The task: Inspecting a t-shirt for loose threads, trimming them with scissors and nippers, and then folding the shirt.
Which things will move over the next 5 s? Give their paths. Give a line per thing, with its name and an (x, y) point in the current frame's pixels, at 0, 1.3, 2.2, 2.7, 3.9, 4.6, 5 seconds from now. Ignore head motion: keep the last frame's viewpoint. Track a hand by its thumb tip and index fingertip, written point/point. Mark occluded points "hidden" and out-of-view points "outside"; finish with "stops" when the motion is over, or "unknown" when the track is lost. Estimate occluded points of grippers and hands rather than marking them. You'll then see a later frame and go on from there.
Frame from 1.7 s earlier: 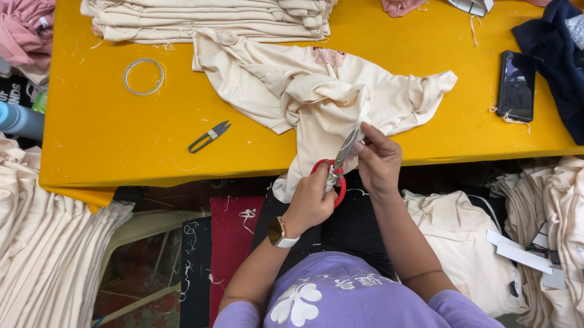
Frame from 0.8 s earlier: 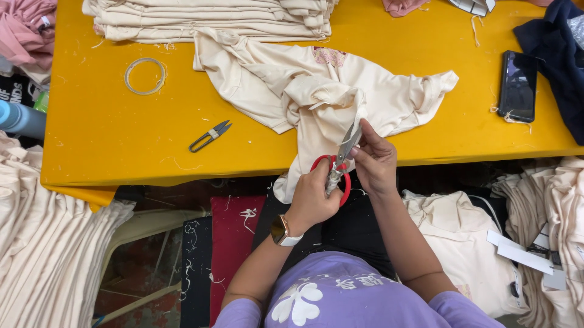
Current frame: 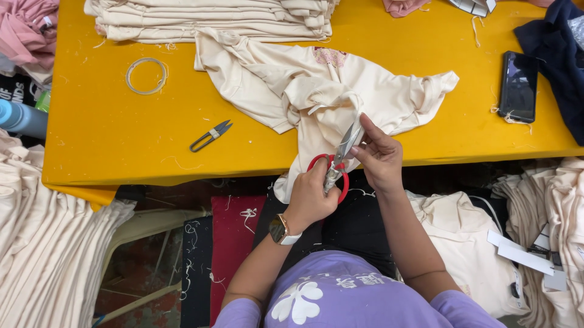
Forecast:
cream FUBU t-shirt: (319, 96) (319, 96) (319, 95) (319, 96) (326, 108) (344, 88) (339, 86)
red-handled scissors: (337, 164) (341, 159) (338, 157) (337, 156) hidden (258, 148) (262, 170)
right hand: (348, 152)/(363, 118) (352, 148)/(369, 115) (346, 154)/(365, 117) (346, 155)/(360, 125) (309, 193)/(306, 181) (359, 97)/(352, 101) (310, 149)/(310, 141)

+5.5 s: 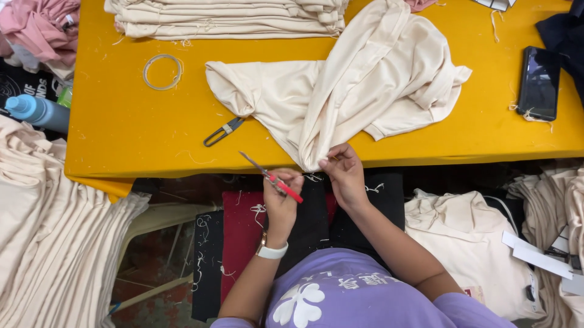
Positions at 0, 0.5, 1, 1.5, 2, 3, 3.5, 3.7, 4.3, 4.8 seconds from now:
red-handled scissors: (273, 179) (316, 177) (316, 185) (331, 184) (334, 182) (341, 178) (344, 177) (344, 179) (345, 177) (347, 175)
left hand: (304, 178)/(290, 176) (342, 184)/(328, 180) (331, 198)/(326, 185) (325, 201)/(325, 188) (327, 201)/(328, 188) (333, 199)/(334, 188) (339, 198)/(338, 187) (337, 200)/(338, 191) (340, 199)/(340, 190) (343, 197)/(344, 186)
right hand: (321, 161)/(331, 155) (348, 163)/(361, 138) (351, 165)/(362, 141) (352, 166)/(365, 140) (356, 160)/(365, 141) (361, 161)/(370, 140) (359, 163)/(373, 138) (365, 160)/(374, 141) (366, 159)/(379, 137) (361, 164)/(378, 135)

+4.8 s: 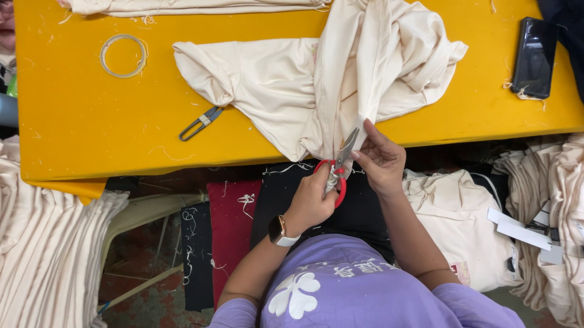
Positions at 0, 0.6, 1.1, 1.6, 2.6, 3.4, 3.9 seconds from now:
cream FUBU t-shirt: (336, 75) (335, 76) (335, 82) (333, 80) (326, 83) stops
red-handled scissors: (337, 168) (313, 163) (302, 186) (314, 173) (306, 173) (280, 184) (288, 189)
left hand: (333, 191)/(334, 180) (334, 176)/(323, 166) (319, 201)/(311, 190) (314, 190)/(308, 181) (314, 187)/(309, 177) (298, 200)/(289, 190) (302, 200)/(295, 191)
right hand: (351, 155)/(368, 124) (354, 148)/(362, 115) (356, 134)/(364, 102) (345, 150)/(360, 120) (357, 106)/(357, 76) (360, 104)/(369, 56) (329, 144)/(334, 118)

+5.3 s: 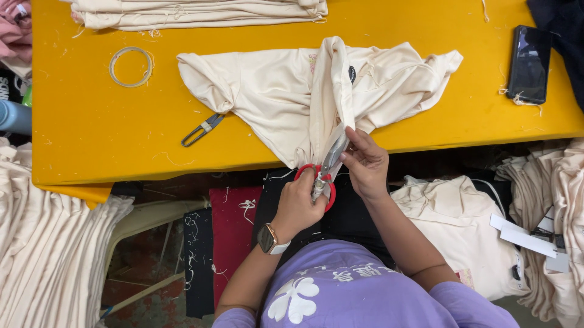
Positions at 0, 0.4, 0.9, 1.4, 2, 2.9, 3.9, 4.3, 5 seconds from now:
red-handled scissors: (323, 172) (323, 174) (325, 171) (329, 167) (330, 167) (330, 166) (318, 168) (308, 175) (319, 200)
left hand: (322, 195)/(317, 183) (321, 196)/(318, 183) (323, 193)/(320, 181) (328, 191)/(325, 176) (329, 190)/(327, 177) (329, 190)/(327, 178) (332, 182)/(314, 170) (322, 188)/(309, 174) (329, 202)/(317, 186)
right hand: (339, 156)/(352, 128) (343, 152)/(354, 129) (344, 154)/(355, 129) (342, 157)/(357, 125) (343, 154)/(358, 122) (349, 148)/(363, 120) (369, 126)/(390, 83) (346, 168)/(364, 155) (344, 183)/(351, 160)

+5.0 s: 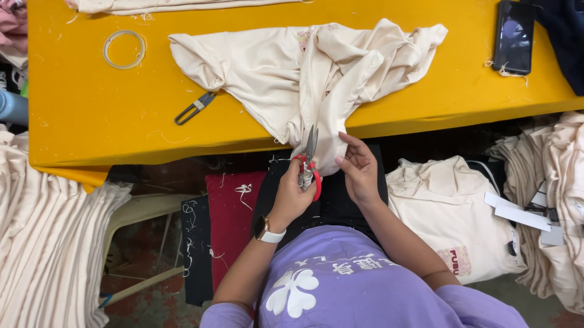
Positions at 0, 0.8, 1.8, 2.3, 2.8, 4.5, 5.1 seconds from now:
cream FUBU t-shirt: (312, 80) (317, 81) (349, 114) (348, 2) (341, 8) outside (352, 2)
red-handled scissors: (308, 164) (152, 95) stops
left hand: (322, 178)/(310, 163) (249, 156)/(255, 153) (211, 142)/(218, 129) (146, 31)/(165, 4) outside outside (223, 154)/(216, 153)
right hand: (335, 158)/(341, 136) (375, 79)/(379, 72) (532, 113)/(551, 97) (535, 78)/(519, 64) unknown

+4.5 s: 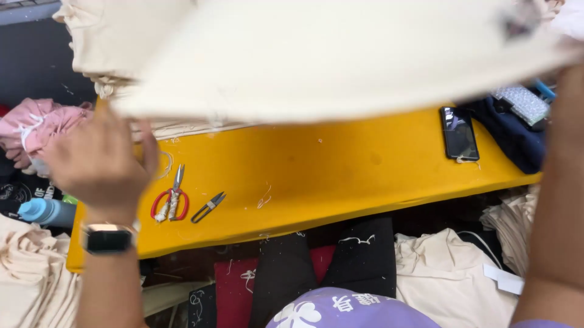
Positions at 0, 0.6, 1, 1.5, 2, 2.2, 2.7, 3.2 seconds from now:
cream FUBU t-shirt: (338, 55) (322, 129) (319, 123) (321, 122) (318, 117) (319, 117) (317, 120) (317, 122)
left hand: (145, 123)/(111, 109) (229, 249)/(223, 248) (217, 204)/(215, 198) (190, 60)/(203, 40) (175, 58)/(171, 51) (165, 63)/(164, 63) (222, 89)/(204, 93) (189, 80)/(194, 81)

